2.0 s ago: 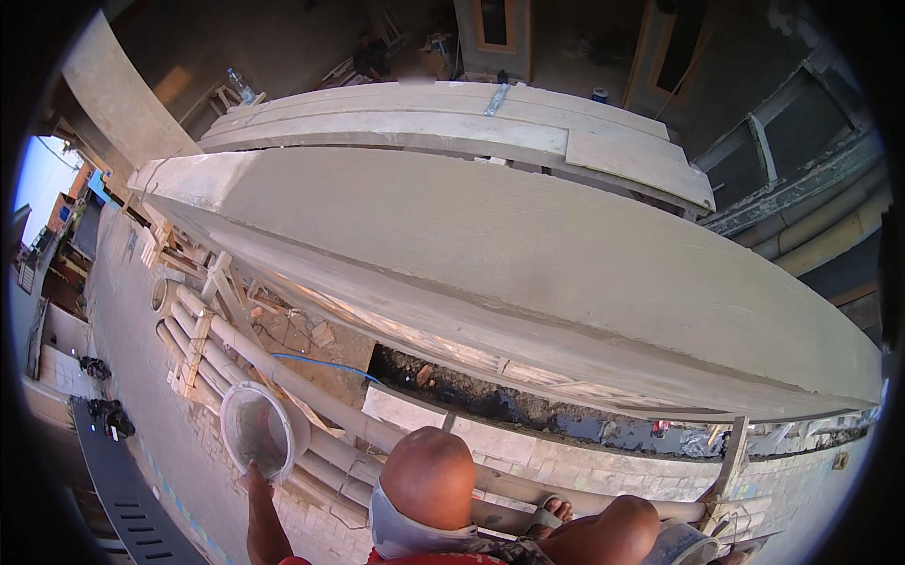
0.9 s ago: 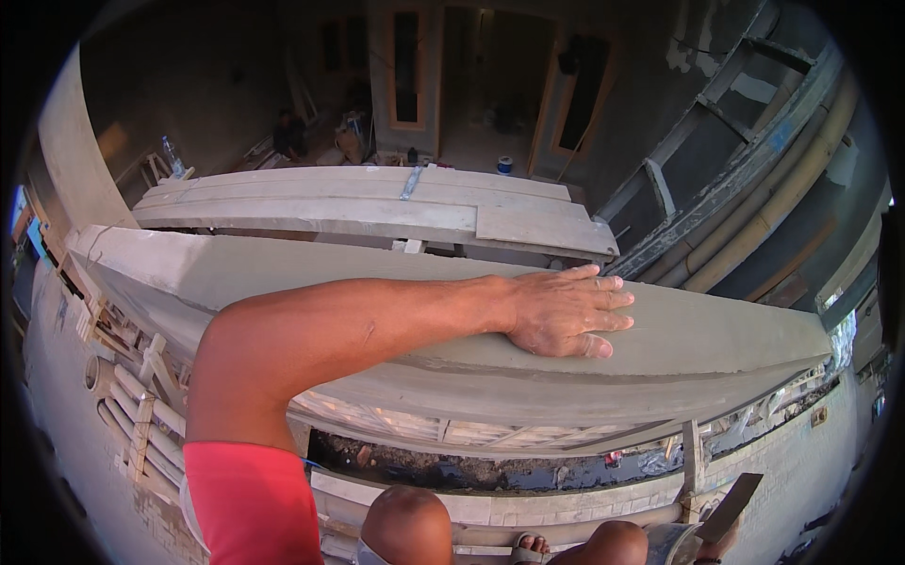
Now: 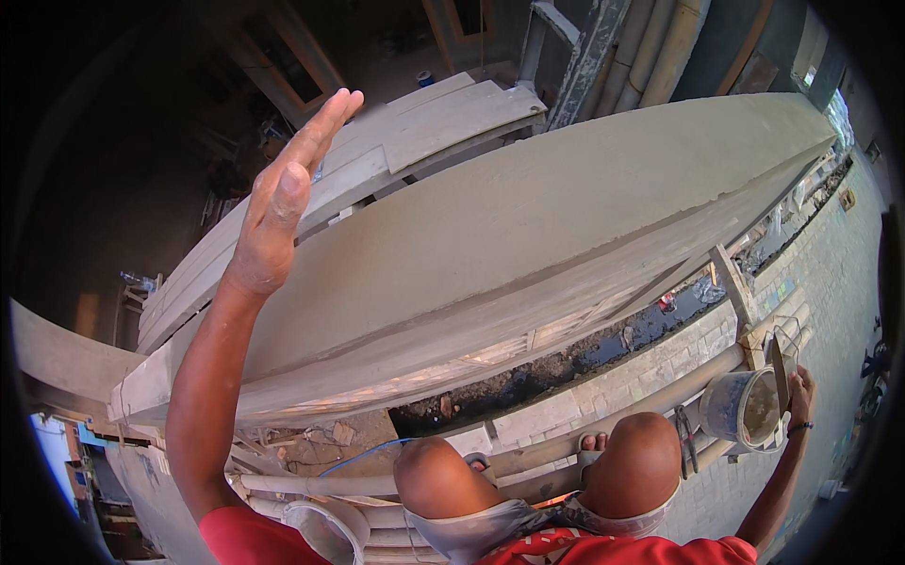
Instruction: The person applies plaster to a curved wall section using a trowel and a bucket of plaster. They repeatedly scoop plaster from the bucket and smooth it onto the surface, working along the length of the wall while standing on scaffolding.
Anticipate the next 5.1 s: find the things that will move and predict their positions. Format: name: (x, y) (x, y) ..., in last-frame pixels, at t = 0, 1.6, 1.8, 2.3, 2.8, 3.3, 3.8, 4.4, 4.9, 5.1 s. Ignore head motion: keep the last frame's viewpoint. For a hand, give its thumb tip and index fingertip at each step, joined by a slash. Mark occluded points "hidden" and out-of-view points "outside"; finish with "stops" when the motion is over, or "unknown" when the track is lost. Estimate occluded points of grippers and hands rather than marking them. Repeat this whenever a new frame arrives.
wooden plastering trowel: (779, 373) (741, 408) (760, 426) (803, 395) (787, 186) (777, 211) (769, 202) (732, 193) (714, 217) (730, 239)
left hand: (285, 175)/(350, 100) (319, 387)/(338, 401) (322, 378)/(341, 390) (317, 373)/(333, 374) (321, 370)/(329, 370) (320, 373)/(330, 374) stops
right hand: (795, 375)/(793, 368) (746, 404)/(748, 398) (753, 406)/(754, 403) (809, 404)/(813, 389) (778, 211)/(808, 197) (757, 235)/(789, 221) (750, 234)/(784, 216) (717, 238)/(756, 215) (700, 256)/(738, 230) (714, 269)/(754, 247)

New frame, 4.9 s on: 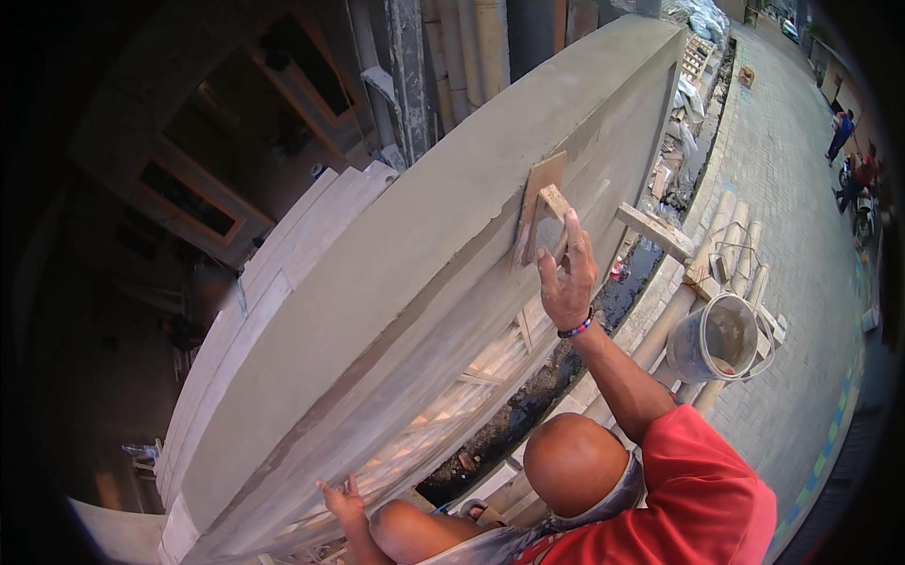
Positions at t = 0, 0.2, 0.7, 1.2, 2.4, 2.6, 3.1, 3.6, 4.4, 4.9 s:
wooden plastering trowel: (544, 209) (572, 220) (652, 195) (616, 137) (573, 230) (580, 162) (533, 179) (548, 169) (607, 161) (621, 137)
right hand: (551, 253)/(575, 207) (570, 258)/(601, 212) (677, 221)/(683, 179) (648, 133)/(625, 104) (582, 253)/(608, 211) (576, 207)/(607, 163) (546, 233)/(573, 185) (556, 220)/(586, 174) (599, 203)/(624, 170) (609, 179)/(633, 151)

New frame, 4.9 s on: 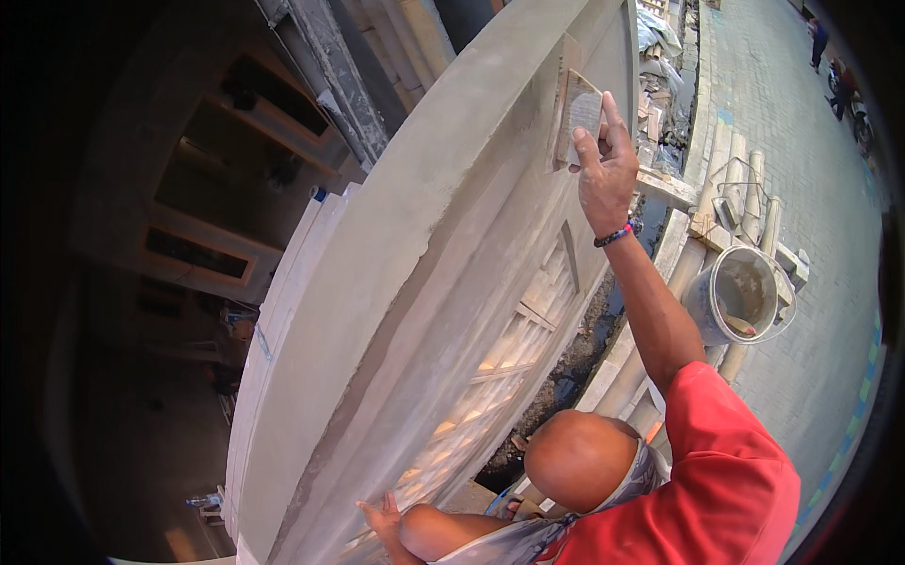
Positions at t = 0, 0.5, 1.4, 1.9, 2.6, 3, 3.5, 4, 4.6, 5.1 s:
wooden plastering trowel: (573, 105) (602, 106) (584, 0) (535, 119) (545, 185) (526, 220) (495, 214) (474, 210) (747, 285) (739, 284)
right hand: (570, 155)/(591, 116) (653, 122)/(625, 72) (613, 15)/outside (550, 158)/(575, 108) (550, 223)/(575, 168) (532, 265)/(549, 212) (510, 263)/(529, 206) (501, 263)/(511, 211) (760, 269)/(757, 259) (753, 277)/(752, 270)

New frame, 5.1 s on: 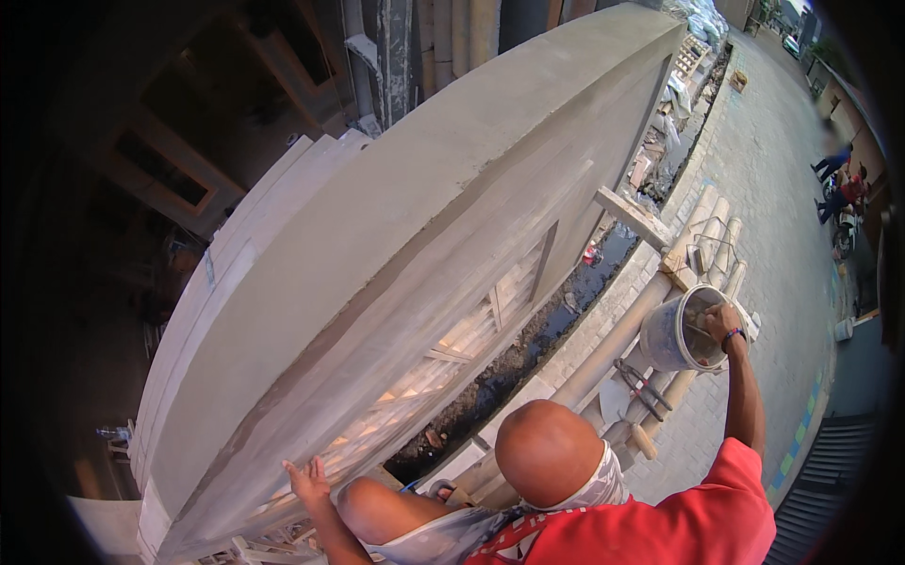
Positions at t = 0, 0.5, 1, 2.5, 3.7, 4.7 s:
wooden plastering trowel: (704, 325) (601, 233) (500, 262) (642, 208) (599, 167) (524, 227)
right hand: (719, 321)/(718, 317) (594, 275)/(642, 216) (513, 289)/(534, 244) (654, 253)/(666, 202) (606, 206)/(630, 138) (524, 267)/(548, 214)

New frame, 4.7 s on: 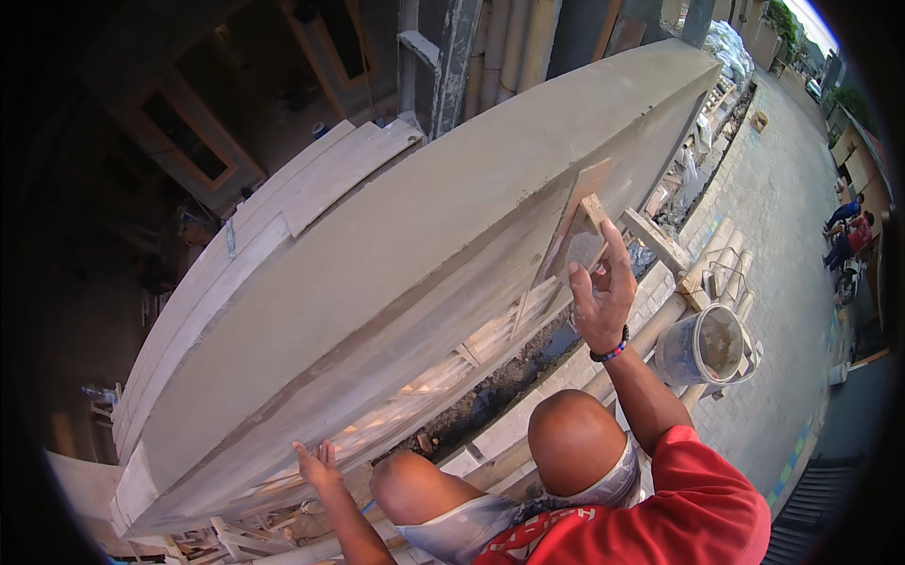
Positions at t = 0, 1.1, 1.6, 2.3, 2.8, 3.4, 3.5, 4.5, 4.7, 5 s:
wooden plastering trowel: (577, 226) (557, 253) (631, 173) (693, 92) (658, 111) (618, 200) (626, 198) (567, 173) (559, 246) (531, 216)
right hand: (572, 263)/(600, 216) (583, 280)/(599, 235) (673, 183)/(649, 139) (704, 86)/(691, 67) (660, 143)/(681, 116) (628, 218)/(651, 184) (632, 214)/(655, 182) (567, 233)/(595, 189) (555, 286)/(579, 246) (536, 276)/(555, 231)

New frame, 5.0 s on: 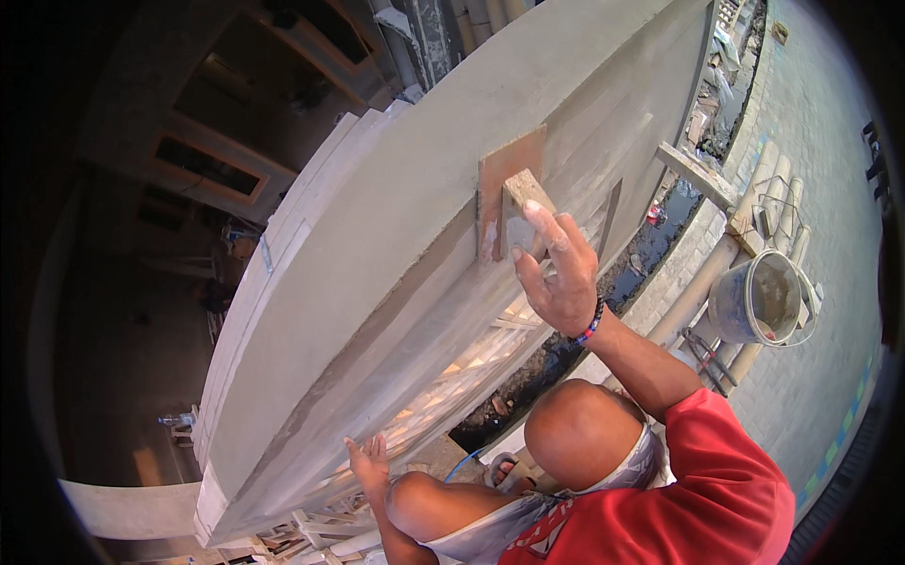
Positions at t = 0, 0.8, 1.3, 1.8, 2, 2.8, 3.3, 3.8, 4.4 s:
wooden plastering trowel: (511, 192) (617, 135) (570, 131) (573, 117) (655, 15) (591, 192) (567, 166) (568, 118) (557, 193)
right hand: (534, 256)/(538, 207) (687, 157)/(641, 81) (624, 115)/(567, 77) (623, 98)/(575, 65) (673, 4)/outside (596, 223)/(607, 168) (572, 225)/(581, 159) (583, 187)/(598, 124) (576, 218)/(583, 166)

